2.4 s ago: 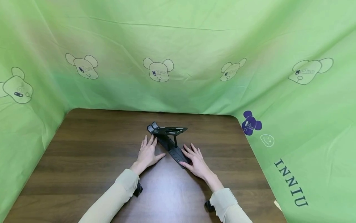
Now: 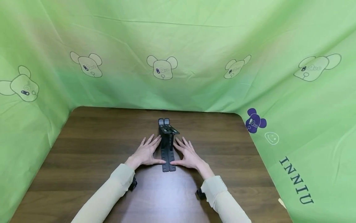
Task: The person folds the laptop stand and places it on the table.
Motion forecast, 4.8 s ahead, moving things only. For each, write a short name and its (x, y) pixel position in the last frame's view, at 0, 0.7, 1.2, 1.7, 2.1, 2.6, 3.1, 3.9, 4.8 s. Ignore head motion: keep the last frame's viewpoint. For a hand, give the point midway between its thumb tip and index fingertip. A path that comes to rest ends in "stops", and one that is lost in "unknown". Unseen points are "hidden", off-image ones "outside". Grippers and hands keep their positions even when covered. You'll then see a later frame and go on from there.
black folding laptop stand: (167, 143) (168, 143) (168, 143) (168, 143) (168, 143) (168, 142) (168, 142) (168, 138) (167, 134)
left hand: (173, 149) (172, 150) (172, 148) (170, 130) (176, 128) (176, 129) (177, 127) (177, 117) (173, 112)
right hand: (181, 152) (180, 153) (180, 151) (187, 133) (185, 130) (183, 130) (184, 127) (184, 118) (184, 111)

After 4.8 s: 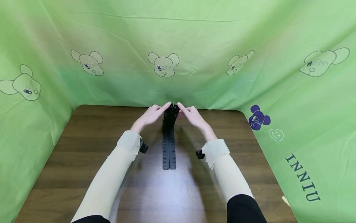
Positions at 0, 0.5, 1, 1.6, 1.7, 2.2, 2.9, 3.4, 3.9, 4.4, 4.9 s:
left hand: (175, 110) (179, 105) (180, 102) (180, 103) (180, 105) (176, 114) (175, 113) (175, 115) (175, 117) (175, 120) (175, 123)
right hand: (186, 109) (185, 105) (186, 103) (186, 103) (186, 103) (186, 112) (186, 113) (185, 115) (185, 117) (185, 121) (184, 125)

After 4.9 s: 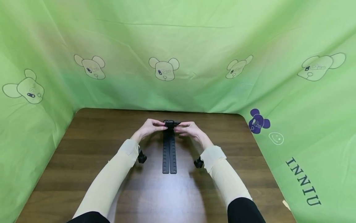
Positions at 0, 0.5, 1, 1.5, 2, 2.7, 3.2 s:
left hand: (175, 126) (176, 127) (176, 129) (175, 133) (175, 137) (175, 142) (174, 141)
right hand: (184, 128) (184, 128) (185, 129) (185, 133) (184, 137) (183, 142) (183, 143)

